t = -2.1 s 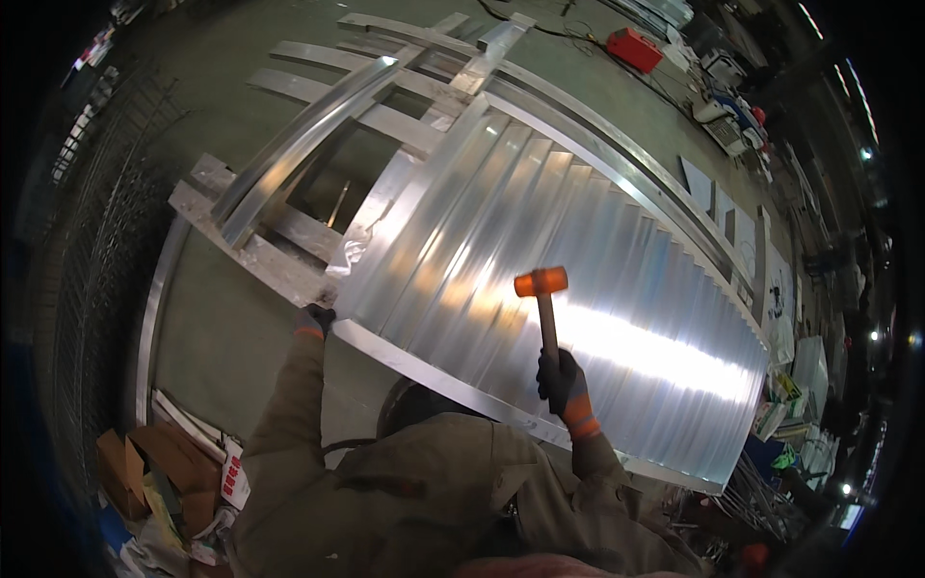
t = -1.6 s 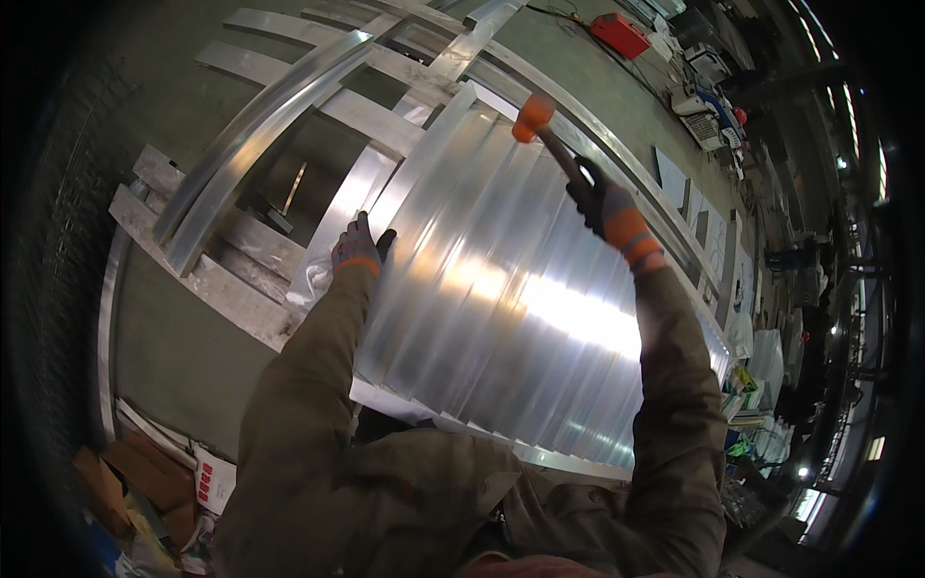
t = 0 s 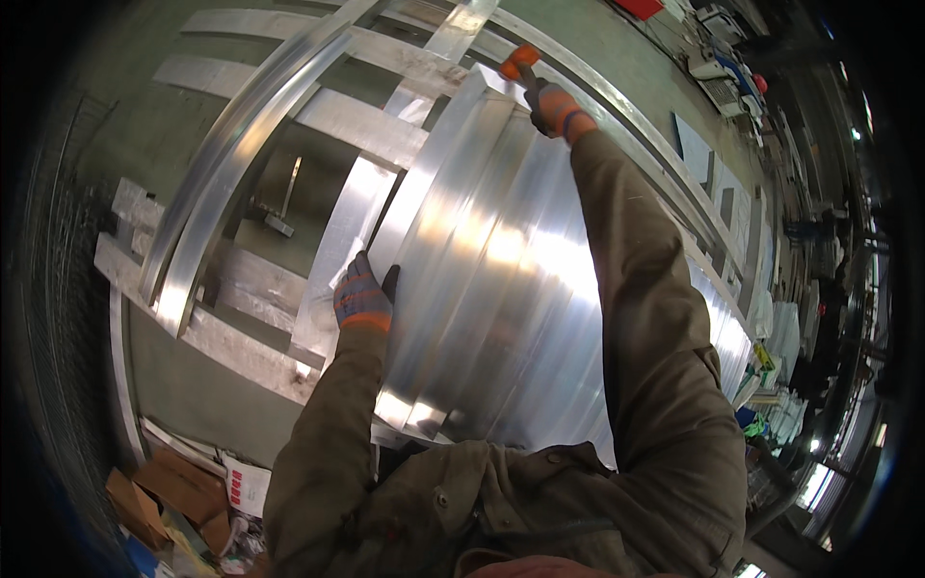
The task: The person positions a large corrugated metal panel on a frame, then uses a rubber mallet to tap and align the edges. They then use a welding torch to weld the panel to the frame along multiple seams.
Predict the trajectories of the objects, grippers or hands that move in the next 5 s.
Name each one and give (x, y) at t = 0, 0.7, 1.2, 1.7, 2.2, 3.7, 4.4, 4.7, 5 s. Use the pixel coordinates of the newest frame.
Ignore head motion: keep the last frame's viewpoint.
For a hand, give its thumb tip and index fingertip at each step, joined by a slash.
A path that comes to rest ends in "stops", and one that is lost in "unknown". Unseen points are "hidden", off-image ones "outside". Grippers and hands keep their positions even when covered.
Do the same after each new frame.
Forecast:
orange rubber mallet: (525, 71) (268, 437) (244, 426) (565, 417) (561, 557) (659, 364) stops
left hand: (395, 268)/(361, 254) (451, 398)/(430, 369) (443, 396)/(424, 372) (429, 393)/(405, 368) (405, 357)/(384, 338) (673, 330)/(655, 328) (613, 470)/(623, 464) (620, 516)/(617, 506) (634, 545)/(632, 540)
right hand: (533, 79)/(535, 85) (351, 389)/(319, 363) (328, 400)/(290, 377) (558, 436)/(565, 426) (565, 531)/(561, 531) (567, 532)/(562, 532) (545, 549)/(561, 539) (605, 521)/(601, 514) (667, 537)/(663, 535)

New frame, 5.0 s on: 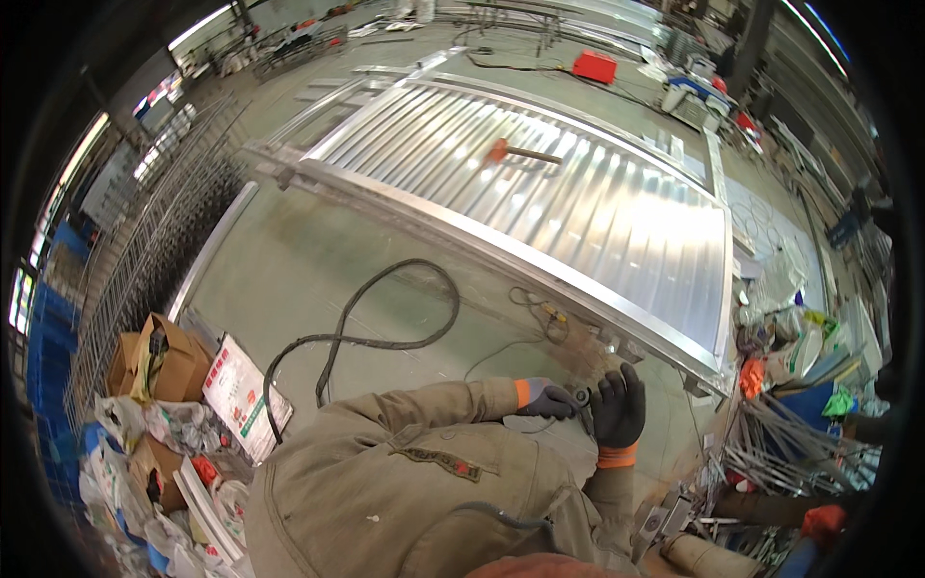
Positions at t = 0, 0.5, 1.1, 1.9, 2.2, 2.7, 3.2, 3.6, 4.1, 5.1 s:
welding torch with black cable: hidden hidden (366, 553) (366, 553) (366, 553) (366, 553) (370, 548) (322, 531) (158, 435) (387, 131)
left hand: (571, 413)/(573, 415) (414, 377)/(429, 377) (337, 334)/(347, 333) (333, 426)/(344, 428) (364, 468)/(375, 466) (396, 450)/(399, 450) (379, 444)/(389, 443) (378, 450)/(389, 449) (378, 495)/(389, 489) (306, 335)/(273, 312)
right hand: (643, 389)/(623, 367) (381, 336)/(336, 344) (279, 296)/(265, 320) (247, 407)/(256, 414) (316, 491)/(314, 486) (346, 524)/(341, 537) (345, 526)/(346, 527) (309, 502)/(306, 504) (185, 411)/(175, 396) (373, 151)/(359, 152)

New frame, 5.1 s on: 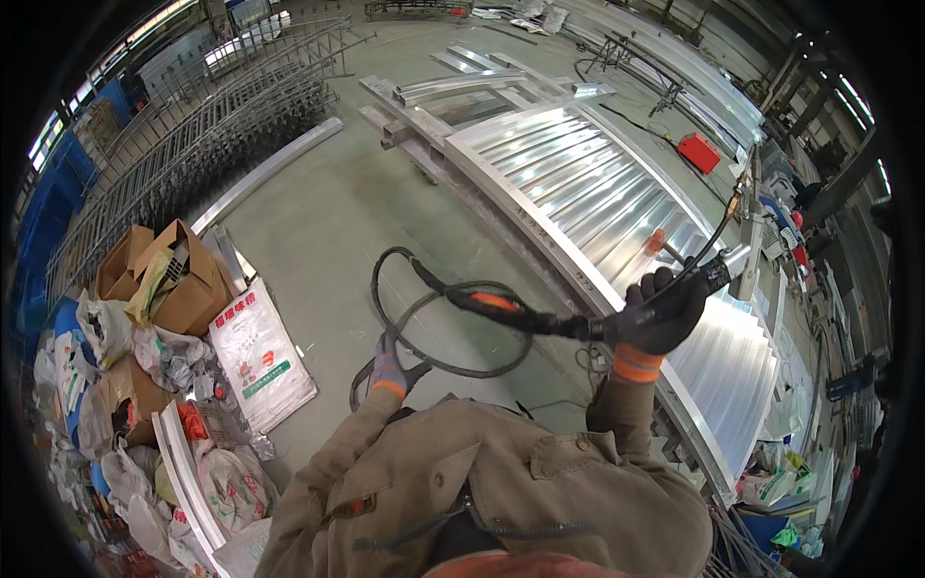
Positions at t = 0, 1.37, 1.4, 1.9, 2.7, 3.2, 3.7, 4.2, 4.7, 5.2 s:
welding torch with black cable: (714, 272) (648, 109) (643, 102) (639, 119) (453, 82) (310, 105) (356, 111) (379, 111) (410, 119) (423, 139)
left hand: (428, 368)/(390, 324) (436, 190)/(437, 180) (432, 182)/(433, 172) (429, 165)/(436, 162) (364, 130)/(403, 123) (310, 118)/(324, 126) (322, 120)/(343, 121) (311, 117)/(318, 123) (340, 114)/(343, 127) (360, 138)/(367, 146)
right hand: (704, 291)/(684, 274) (636, 105)/(627, 82) (636, 100)/(626, 77) (636, 127)/(636, 116) (427, 84)/(445, 83) (300, 92)/(331, 84) (336, 101)/(356, 109) (358, 97)/(364, 111) (401, 107)/(406, 118) (415, 118)/(420, 127)

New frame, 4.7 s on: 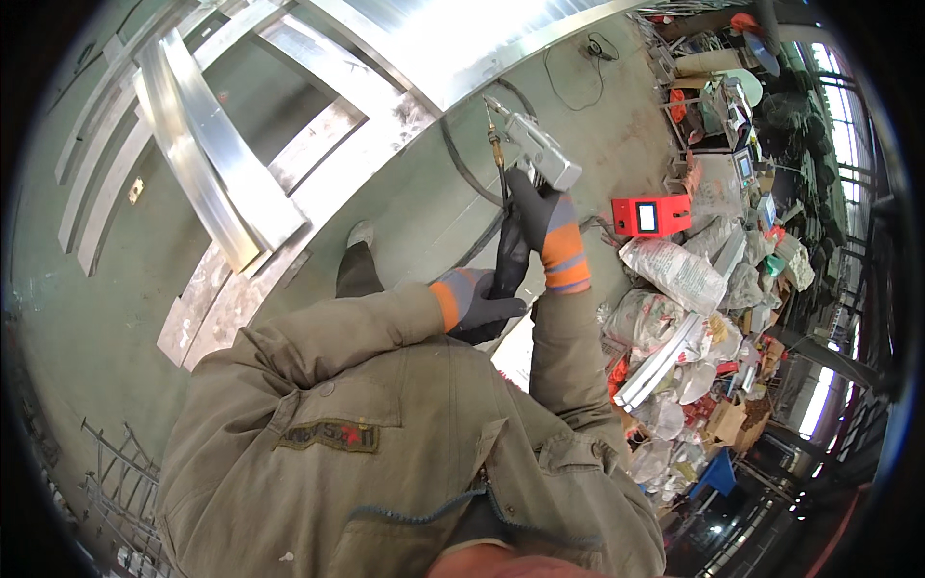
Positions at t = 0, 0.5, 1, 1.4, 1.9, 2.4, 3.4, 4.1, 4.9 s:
welding torch with black cable: (532, 156) (497, 142) (492, 133) (494, 137) (490, 134) (490, 136) (491, 139) (491, 142) (493, 149)
left hand: (523, 312)/(502, 303) (485, 268)/(476, 253) (500, 246)/(487, 237) (499, 253)/(484, 245) (495, 243)/(484, 239) (493, 246)/(484, 244) (494, 252)/(484, 245) (495, 252)/(490, 244) (497, 266)/(487, 258)
right hand: (510, 176)/(516, 166) (471, 155)/(477, 147) (467, 144)/(473, 137) (466, 145)/(473, 141) (464, 143)/(470, 141) (463, 142)/(469, 139) (463, 146)/(470, 146) (464, 148)/(468, 151) (463, 157)/(469, 161)

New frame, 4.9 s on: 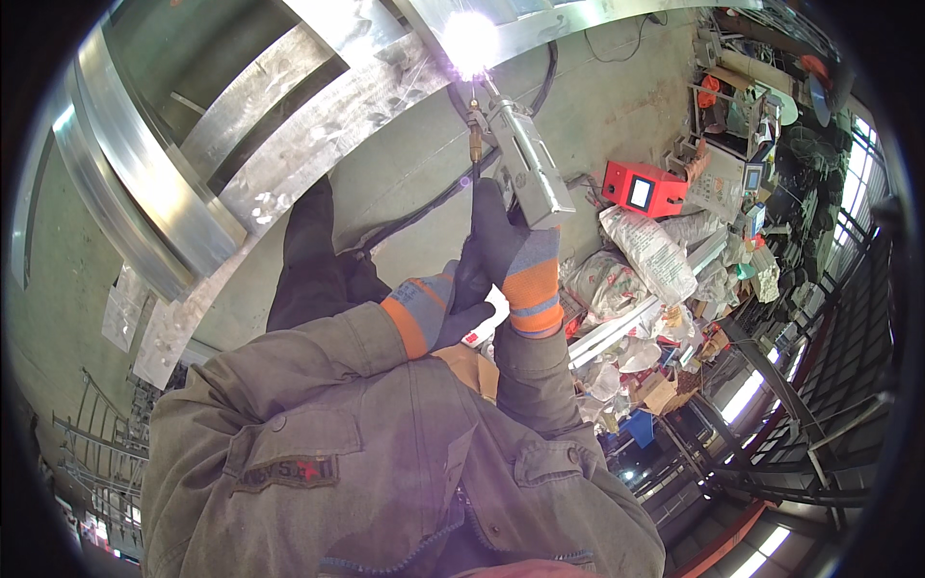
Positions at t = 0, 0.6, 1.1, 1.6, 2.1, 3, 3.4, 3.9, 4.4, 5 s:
welding torch with black cable: (525, 160) (523, 167) (520, 175) (518, 184) (542, 155) (535, 138) (535, 138) (532, 146) (529, 154) (524, 166)
left hand: (488, 314)/(475, 284) (490, 320)/(470, 290) (486, 325)/(470, 292) (486, 332)/(468, 302) (498, 310)/(474, 283) (499, 293)/(472, 270) (498, 294)/(474, 270) (494, 301)/(477, 272) (493, 307)/(474, 280) (490, 319)/(472, 288)
right hand: (484, 185)/(487, 182) (481, 193)/(485, 193) (480, 202)/(485, 201) (476, 219)/(488, 200) (501, 185)/(510, 168) (494, 159)/(499, 150) (494, 160)/(500, 153) (491, 168)/(494, 163) (484, 184)/(497, 164) (481, 198)/(494, 177)

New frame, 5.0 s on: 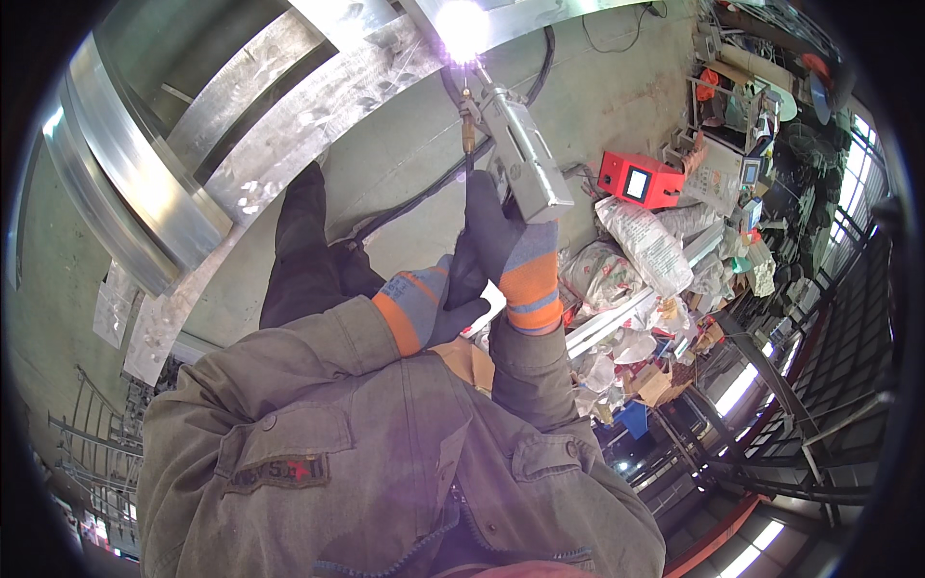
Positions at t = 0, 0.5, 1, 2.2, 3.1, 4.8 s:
welding torch with black cable: (520, 152) (518, 162) (513, 174) (519, 160) (586, 199) hidden
left hand: (484, 310)/(465, 279) (479, 319)/(457, 290) (477, 326)/(458, 294) (479, 318)/(458, 288) (507, 325)/(518, 296) (560, 116)/(538, 87)
right hand: (474, 184)/(489, 163) (472, 189)/(478, 184) (465, 206)/(475, 194) (475, 186)/(479, 185) (534, 276)/(543, 258) unknown

